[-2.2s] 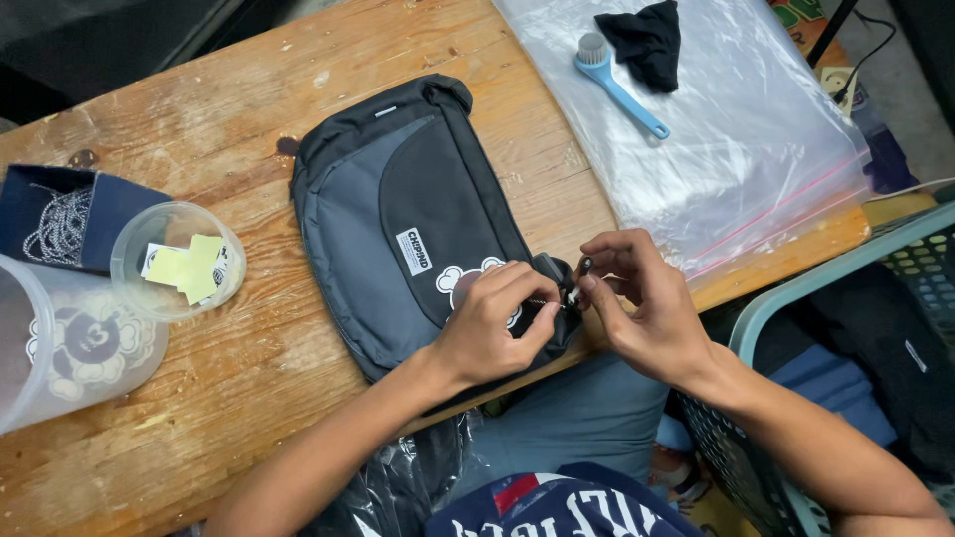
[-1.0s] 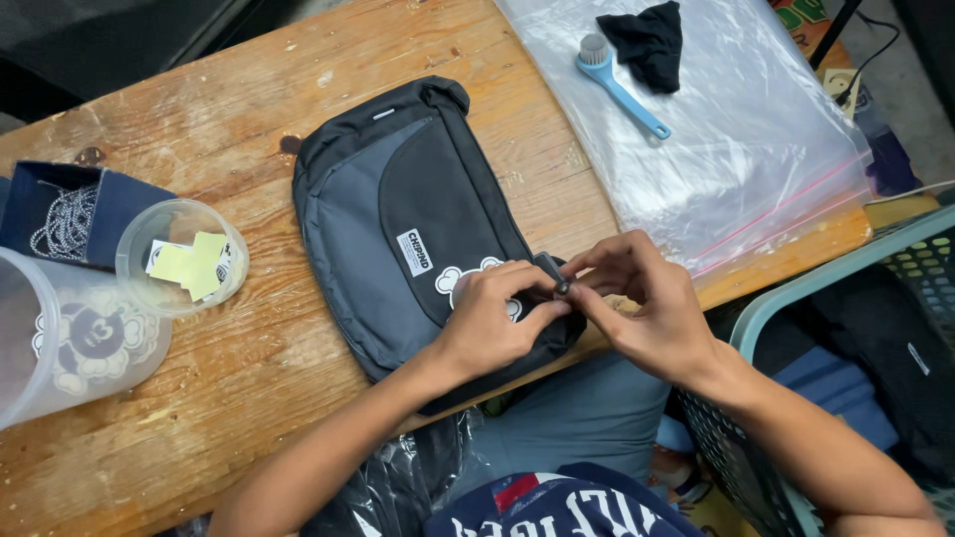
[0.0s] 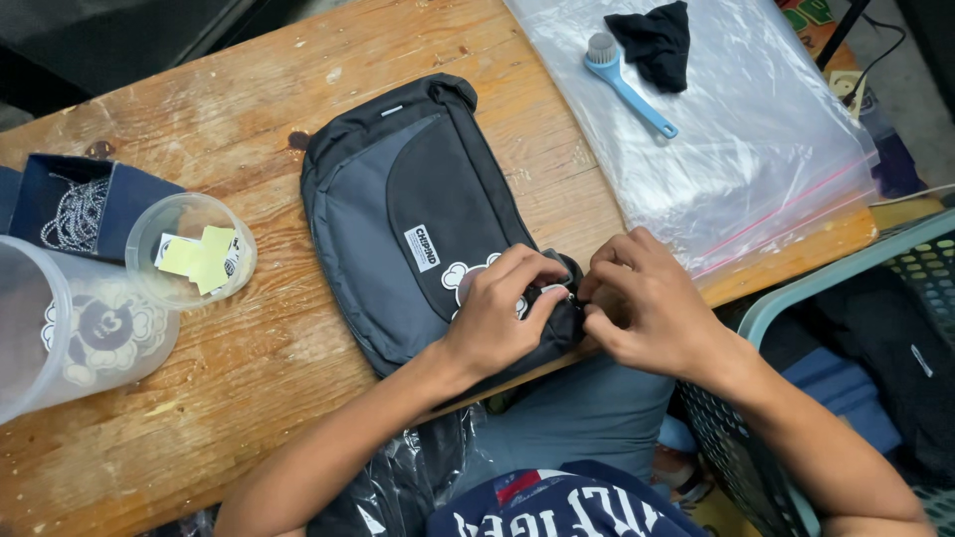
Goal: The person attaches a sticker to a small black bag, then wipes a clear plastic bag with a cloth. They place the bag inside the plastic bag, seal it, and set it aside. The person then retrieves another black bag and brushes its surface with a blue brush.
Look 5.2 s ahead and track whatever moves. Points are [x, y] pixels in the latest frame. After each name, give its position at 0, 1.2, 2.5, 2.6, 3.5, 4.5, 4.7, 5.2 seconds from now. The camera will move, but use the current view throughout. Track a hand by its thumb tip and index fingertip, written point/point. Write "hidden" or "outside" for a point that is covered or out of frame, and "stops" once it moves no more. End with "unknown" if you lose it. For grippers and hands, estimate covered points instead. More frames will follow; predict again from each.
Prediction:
red and white sticker tag with chain: [485, 289] [503, 290] [518, 289] [520, 290] [532, 290] [528, 282] [531, 293] [529, 295]
left hand: [562, 286]/[567, 273] [516, 260]/[549, 254] [536, 285]/[537, 287] [539, 282]/[552, 283] [546, 286]/[536, 270] [552, 293]/[553, 287] [538, 283]/[555, 271] [544, 286]/[560, 288]
right hand: [587, 309]/[591, 302] [590, 309]/[592, 316] [571, 283]/[558, 267] [568, 287]/[562, 257] [557, 284]/[549, 282] [561, 287]/[560, 287] [553, 288]/[553, 282] [559, 289]/[563, 300]

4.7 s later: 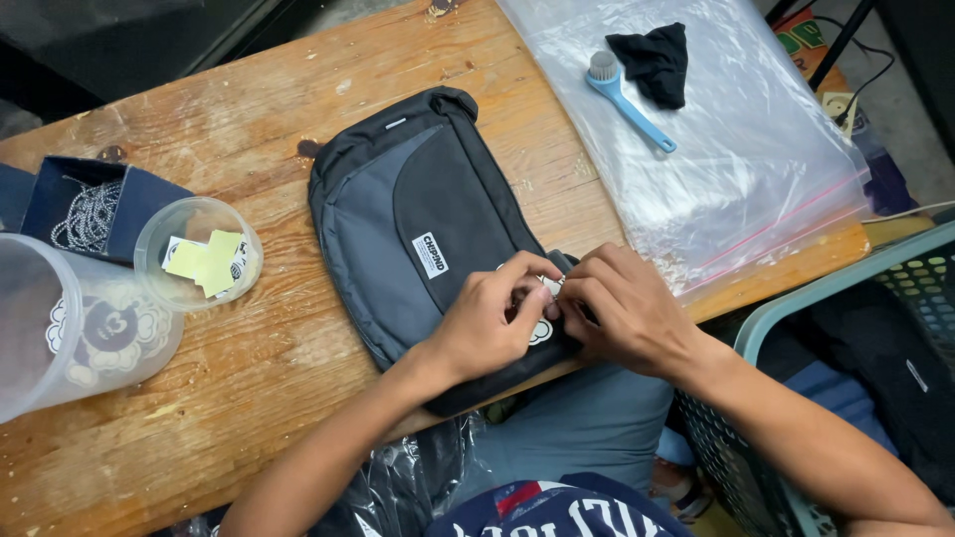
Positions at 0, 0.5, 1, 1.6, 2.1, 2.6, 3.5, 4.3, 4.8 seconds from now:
left hand: [543, 291]/[559, 280] [549, 294]/[564, 297] [545, 289]/[546, 296] [549, 298]/[550, 298] [556, 298]/[560, 292] [553, 300]/[558, 301] stops
right hand: [558, 297]/[558, 290] [564, 297]/[568, 308] [565, 291]/[566, 296] [574, 285]/[578, 292] [566, 296]/[573, 312] [574, 287]/[576, 306] [559, 305]/[561, 308] [568, 293]/[565, 296] [569, 288]/[571, 297]

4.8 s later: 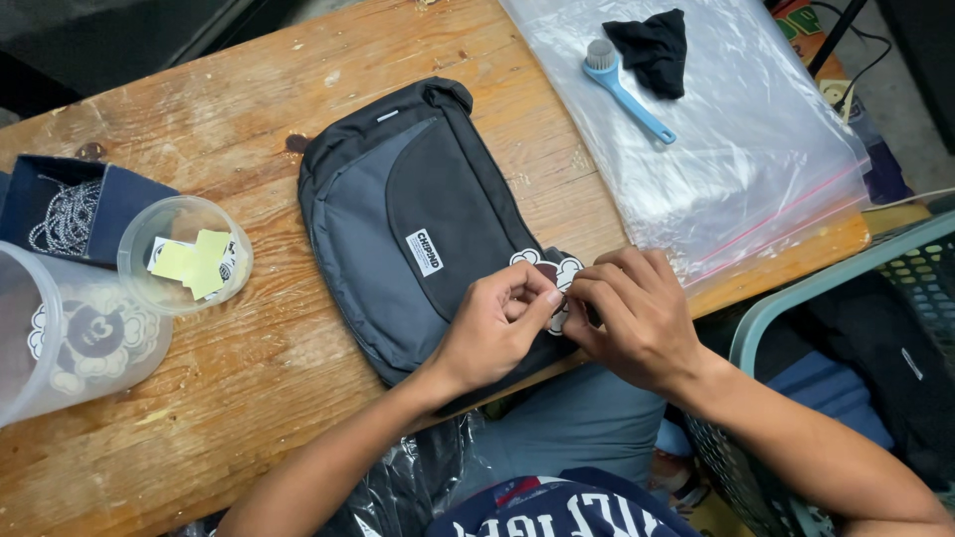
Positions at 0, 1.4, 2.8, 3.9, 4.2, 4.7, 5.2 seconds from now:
small black and gray bag: [427, 243] [427, 243] [417, 287] [836, 456] [831, 443] [784, 418] [784, 418]
red and white sticker tag with chain: [546, 282] [541, 273] [715, 366] [715, 366] [715, 366] [715, 366] hidden
blue brush: [625, 94] [625, 94] [625, 94] [625, 94] [625, 94] [623, 96] [647, 104]
clear plastic zip bag: hidden hidden hidden hidden hidden [710, 168] [690, 147]
left hand: [552, 294]/[558, 301] [546, 299]/[546, 301] [308, 443]/[304, 440] [765, 400]/[801, 372] [743, 313]/[782, 292] [647, 244]/[665, 218] [652, 220]/[652, 221]
right hand: [572, 285]/[574, 294] [573, 284]/[566, 276] [512, 179]/[528, 169] outside [904, 420]/[925, 427] [655, 133]/[669, 107] [685, 125]/[696, 120]

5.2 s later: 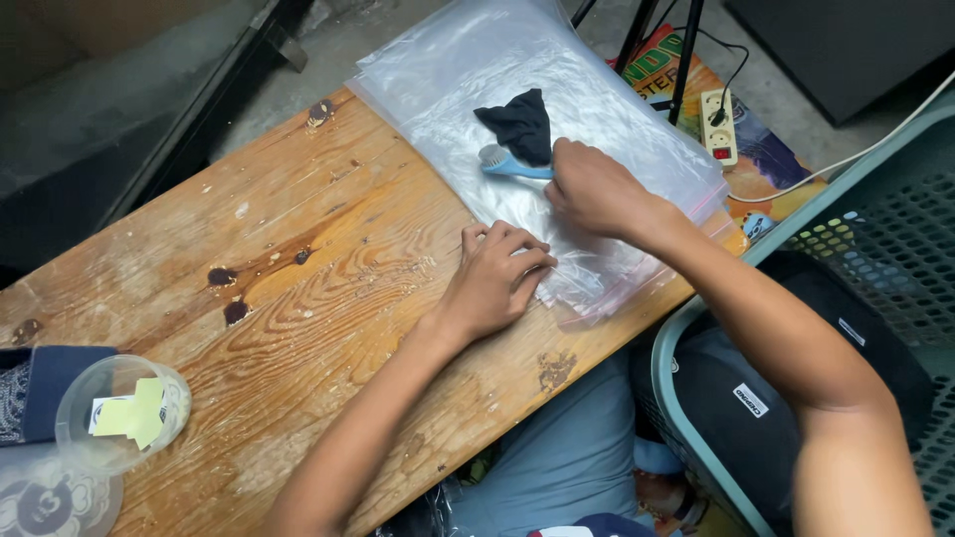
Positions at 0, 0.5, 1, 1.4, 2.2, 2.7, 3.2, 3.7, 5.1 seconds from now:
blue brush: [521, 169] [611, 138] [594, 147] stops
black cloth: [519, 125] [519, 125] [519, 125] [349, 308] [357, 358] [311, 264] [330, 187] [399, 392] [425, 394]
clear plastic zip bag: [560, 201] [491, 258] [368, 335] [367, 326] [353, 333] [350, 334] [351, 335] [354, 331] [357, 324]
left hand: [546, 270]/[547, 271] [433, 311]/[445, 304] [324, 438]/[338, 417] [273, 358]/[272, 320] [349, 481]/[262, 363] [353, 447]/[253, 348] [348, 471]/[274, 352] [353, 468]/[284, 352] [377, 479]/[327, 359]
right hand: [554, 182]/[565, 173] [640, 162]/[651, 154] [356, 307]/[336, 250] [326, 371]/[306, 348] [302, 397]/[292, 386] [269, 298]/[243, 276] [294, 207]/[289, 199] [368, 428]/[354, 401] [401, 429]/[411, 413]

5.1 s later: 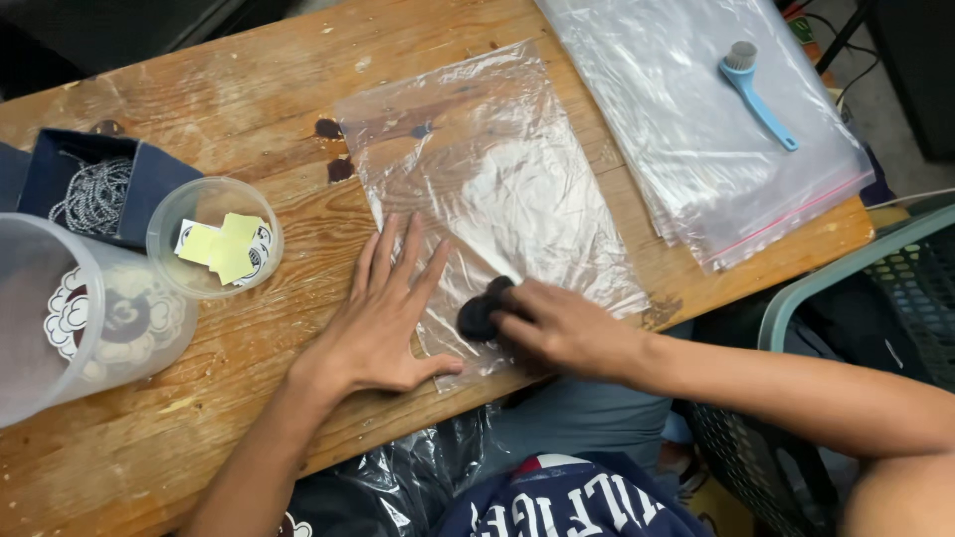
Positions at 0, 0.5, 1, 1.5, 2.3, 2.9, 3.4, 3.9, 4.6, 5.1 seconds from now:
black cloth: [483, 312] [627, 223] [635, 190] [599, 205] [420, 346] [372, 204] [368, 178] [415, 79] [489, 62] [497, 224]
clear plastic zip bag: [485, 209] [489, 218] [486, 182] [484, 202] [472, 193] [459, 197] [476, 201] [470, 207] [474, 202] [463, 204]
left hand: [463, 370]/[450, 236] [448, 310]/[454, 263] [392, 208]/[400, 198] [390, 208]/[306, 145] [391, 244]/[394, 202] [447, 352]/[356, 220] [451, 337]/[370, 215] [452, 352]/[384, 213] [454, 340]/[408, 215] [457, 351]/[409, 215]
right hand: [499, 327]/[499, 317] [652, 215]/[630, 191] [741, 138]/[617, 177] [587, 205]/[599, 206] [436, 372]/[406, 360] [385, 244]/[367, 227] [390, 172]/[370, 159] [432, 71]/[418, 62] [508, 59]/[508, 58] [503, 238]/[484, 225]

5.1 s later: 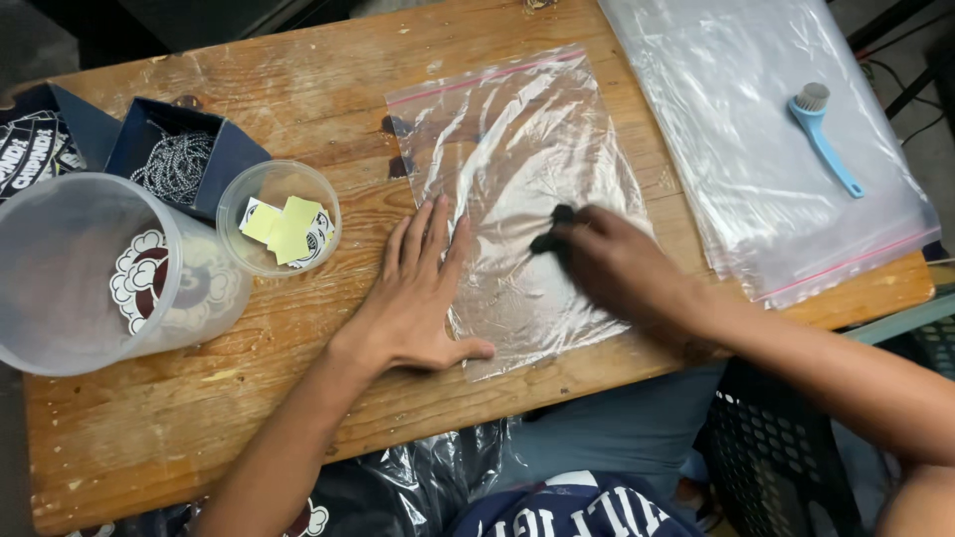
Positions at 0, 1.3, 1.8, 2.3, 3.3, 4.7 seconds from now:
black cloth: [554, 236] [468, 355] [405, 165] [473, 238] [603, 276] [658, 232]
clear plastic zip bag: [522, 212] [536, 206] [536, 211] [530, 212] [528, 213] [536, 237]
left hand: [495, 356]/[468, 216] [434, 302]/[463, 216] [487, 358]/[415, 208] [491, 337]/[450, 221] [495, 334]/[481, 235] [452, 213]/[428, 202]
right hand: [557, 250]/[541, 235] [492, 380]/[483, 363] [415, 165]/[408, 151] [486, 261]/[471, 248] [621, 305]/[612, 282] [636, 217]/[639, 222]

